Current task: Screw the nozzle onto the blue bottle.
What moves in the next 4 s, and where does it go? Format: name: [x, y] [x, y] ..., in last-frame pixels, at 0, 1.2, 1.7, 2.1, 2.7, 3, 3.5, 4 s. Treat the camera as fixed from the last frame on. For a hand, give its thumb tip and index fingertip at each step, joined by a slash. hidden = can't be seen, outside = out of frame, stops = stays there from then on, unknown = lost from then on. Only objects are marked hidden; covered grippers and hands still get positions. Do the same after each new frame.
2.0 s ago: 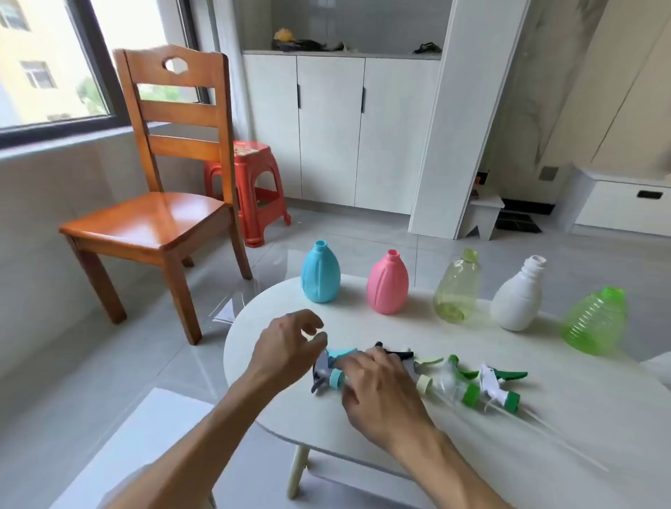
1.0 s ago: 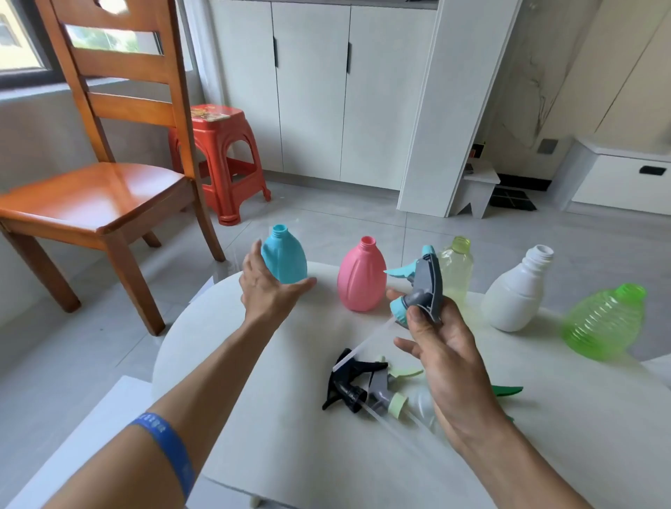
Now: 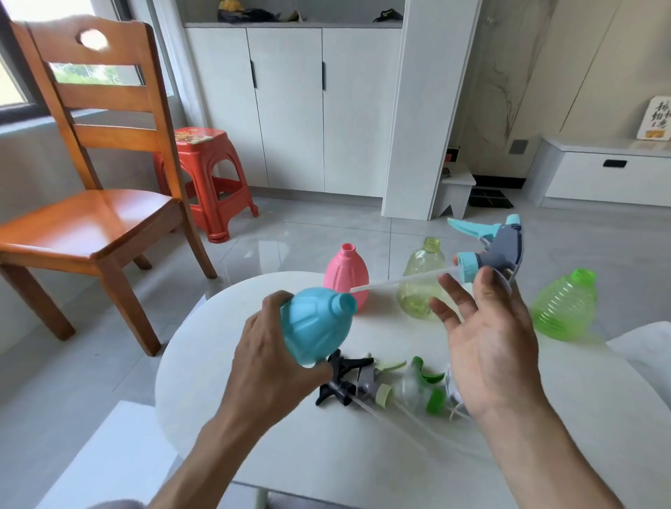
blue plastic bottle: [313, 326] [348, 348] [352, 351] [356, 355] [346, 345] [340, 356] [334, 356] [342, 376]
gray and blue spray nozzle: [498, 250] [392, 289] [404, 290] [415, 302] [395, 300] [402, 335] [402, 347] [411, 345]
left hand: [329, 368]/[299, 303] [369, 384]/[343, 307] [374, 391]/[349, 309] [376, 393]/[353, 312] [362, 387]/[342, 310] [346, 396]/[347, 319] [334, 397]/[342, 319] [334, 418]/[351, 345]
right hand: [479, 272]/[480, 266] [395, 320]/[383, 298] [384, 326]/[377, 305] [378, 324]/[380, 309] [387, 326]/[416, 304] [420, 342]/[407, 323] [408, 351]/[402, 337] [430, 340]/[409, 330]

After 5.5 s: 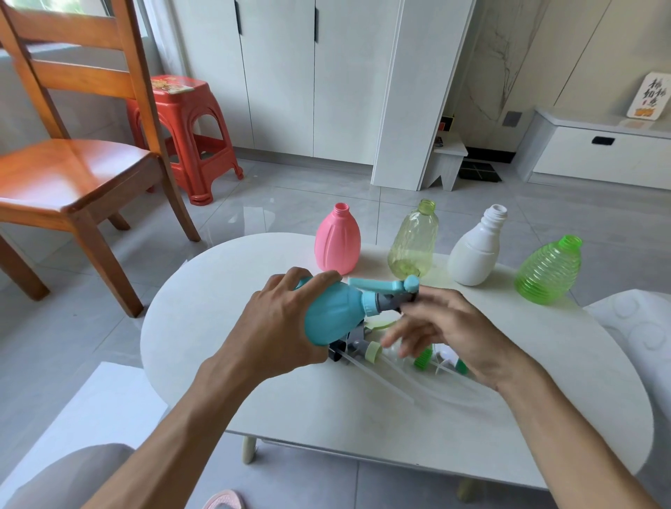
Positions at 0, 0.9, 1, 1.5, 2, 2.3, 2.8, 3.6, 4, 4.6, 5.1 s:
blue plastic bottle: [327, 313] [326, 312] [325, 311] [351, 342] [362, 356] [360, 370] [372, 348] [366, 321] [371, 336] [296, 266] [267, 230]
gray and blue spray nozzle: [396, 296] [400, 306] [398, 307] [401, 268] [398, 253] [398, 254] [402, 249] [394, 250] [396, 255] [297, 194] [263, 177]
left hand: [324, 351]/[336, 277] [324, 351]/[335, 276] [327, 354]/[336, 278] [366, 368]/[368, 303] [374, 372]/[386, 325] [361, 378]/[388, 347] [393, 381]/[391, 308] [389, 362]/[367, 284] [397, 360]/[378, 289] [327, 284]/[285, 233] [289, 241]/[260, 207]
right hand: [399, 293]/[384, 314] [414, 309]/[388, 272] [406, 318]/[384, 282] [405, 284]/[401, 262] [401, 282]/[365, 277] [395, 286]/[360, 282] [400, 278]/[373, 269] [381, 279]/[367, 277] [378, 277]/[371, 270] [339, 285]/[342, 260] [342, 317]/[340, 307]

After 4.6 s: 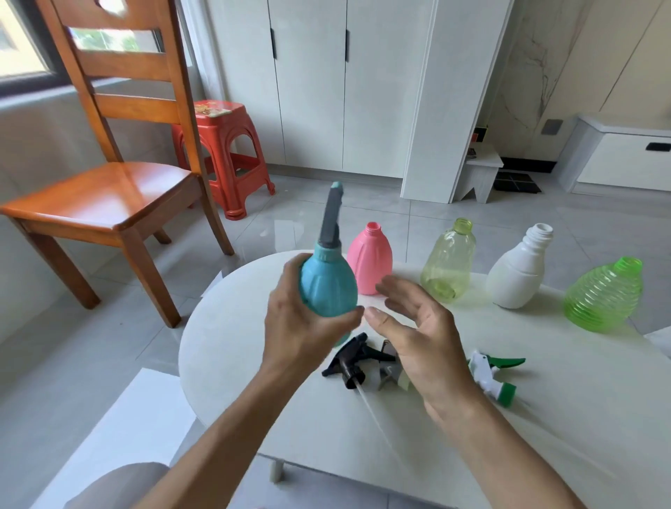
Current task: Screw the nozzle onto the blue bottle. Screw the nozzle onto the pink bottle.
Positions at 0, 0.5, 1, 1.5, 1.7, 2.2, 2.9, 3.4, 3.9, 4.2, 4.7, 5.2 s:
blue plastic bottle: [328, 290] [299, 249] stops
gray and blue spray nozzle: [331, 218] [296, 197] stops
pink plastic bottle: [370, 259] [370, 259] [370, 259] [370, 259] [370, 259] [367, 259] [359, 295] [362, 290] [373, 297] [371, 298] [374, 305] [368, 306]
black spray nozzle: [351, 361] [351, 361] [349, 354] [457, 263] [499, 259] [536, 243] [507, 250] [545, 241] [451, 268] [447, 266] [442, 276] [432, 308]
left hand: [359, 308]/[317, 255] [320, 259]/[293, 226] [304, 302]/[267, 270] [337, 283]/[327, 255] [383, 264]/[347, 223] [386, 283]/[361, 241] [374, 329]/[352, 262] [372, 320]/[354, 259] [380, 329]/[368, 264] [381, 334]/[369, 265] [384, 343]/[374, 271] [364, 339]/[370, 273]
right hand: [372, 311]/[375, 283] [375, 342]/[372, 332] [340, 356]/[363, 364] [440, 274]/[434, 275] [473, 273]/[470, 267] [515, 256]/[504, 246] [476, 272]/[469, 259] [509, 255]/[505, 242] [424, 293]/[425, 277] [417, 294]/[416, 270] [418, 301]/[435, 256] [433, 315]/[430, 289]

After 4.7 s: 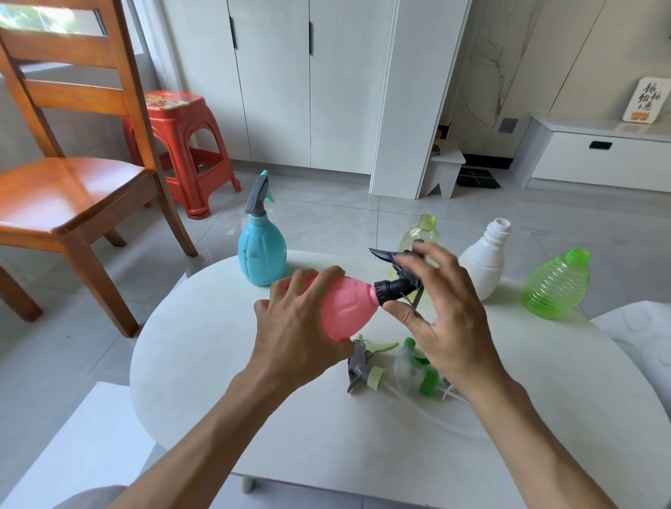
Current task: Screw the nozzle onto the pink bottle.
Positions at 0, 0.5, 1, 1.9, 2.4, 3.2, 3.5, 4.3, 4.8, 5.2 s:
pink plastic bottle: [341, 306] [335, 307] [336, 311] [335, 314] [336, 321] [360, 339] [366, 359] [375, 358] [377, 354] [373, 328]
black spray nozzle: [407, 275] [398, 308] [396, 311] [407, 330] [403, 320] [401, 277] [412, 281] [407, 265] [419, 269] [408, 263]
left hand: [351, 345]/[340, 271] [332, 342]/[336, 274] [337, 344]/[341, 275] [333, 346]/[341, 280] [342, 358]/[345, 289] [382, 367]/[366, 303] [380, 385]/[385, 321] [393, 382]/[391, 328] [401, 384]/[389, 323] [403, 369]/[372, 303]
right hand: [384, 301]/[400, 255] [400, 314]/[396, 288] [426, 304]/[405, 310] [403, 313]/[403, 299] [404, 327]/[384, 299] [418, 293]/[411, 280] [405, 309]/[375, 296] [399, 288]/[374, 282] [398, 289]/[385, 287] [376, 288]/[371, 281]

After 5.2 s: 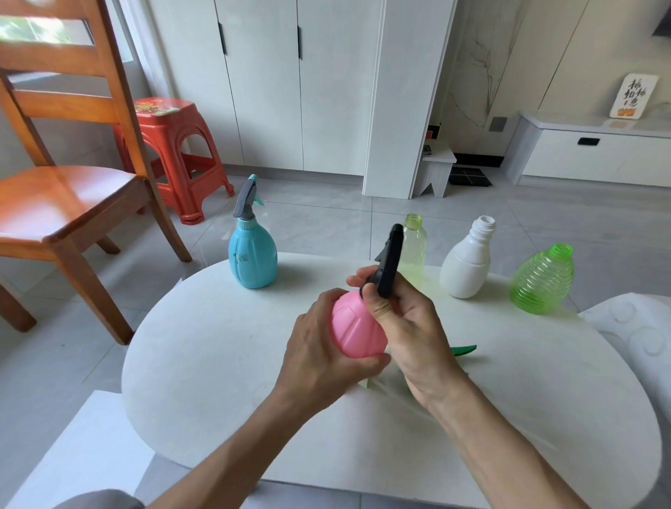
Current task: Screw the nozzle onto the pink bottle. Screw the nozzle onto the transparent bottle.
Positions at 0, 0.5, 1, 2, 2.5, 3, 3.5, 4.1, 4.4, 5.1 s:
pink plastic bottle: [359, 325] [335, 265] [330, 259] stops
black spray nozzle: [388, 261] [339, 214] [332, 205] stops
transparent yellowish bottle: [412, 248] [412, 248] [412, 248] [412, 248] [424, 252] [326, 319] [314, 321] [327, 316] [336, 323] [331, 333]
gray and pale green nozzle: [351, 367] [351, 367] [351, 367] [494, 253] [551, 233] [544, 255] [502, 254] [483, 250] [404, 279] [392, 290]
left hand: [389, 364]/[358, 301] [358, 276]/[324, 242] [349, 275]/[308, 240] [409, 273]/[380, 230] [431, 263]/[401, 236] [327, 343]/[311, 298] [318, 349]/[304, 298] [332, 345]/[319, 283] [345, 352]/[334, 285] [341, 363]/[339, 300]
right hand: [359, 286]/[355, 279] [390, 335]/[390, 305] [383, 339]/[384, 316] [477, 266]/[477, 265] [533, 244]/[533, 242] [518, 255]/[515, 253] [491, 258]/[482, 252] [452, 272]/[451, 263] [393, 304]/[385, 290] [380, 315]/[391, 272]

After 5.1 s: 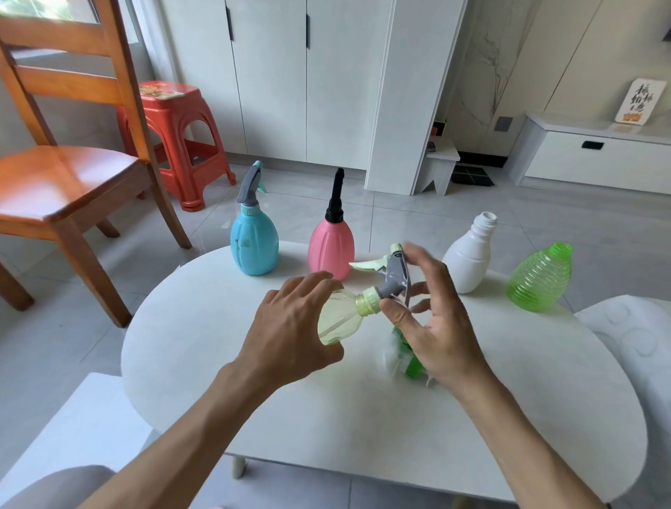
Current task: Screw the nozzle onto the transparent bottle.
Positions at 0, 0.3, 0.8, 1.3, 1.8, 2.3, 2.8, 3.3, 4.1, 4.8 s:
transparent yellowish bottle: [332, 318] [325, 328] [312, 327] [317, 322] [321, 329] [316, 324] [317, 335] [310, 329] [309, 333] [317, 332]
gray and pale green nozzle: [393, 279] [393, 298] [385, 326] [398, 333] [394, 325] [400, 315] [386, 324] [393, 316] [383, 320] [384, 301]
left hand: [339, 350]/[340, 289] [333, 358]/[337, 299] [321, 357]/[332, 303] [321, 356]/[334, 301] [330, 362]/[341, 305] [322, 354]/[333, 304] [320, 366]/[335, 310] [316, 358]/[331, 304] [312, 364]/[328, 309] [321, 367]/[334, 309]
right hand: [380, 304]/[393, 261] [403, 313]/[388, 288] [383, 332]/[388, 323] [401, 308]/[397, 322] [394, 327]/[388, 316] [388, 315]/[391, 335] [379, 335]/[389, 334] [381, 318]/[381, 338] [372, 330]/[383, 344] [404, 324]/[381, 301]

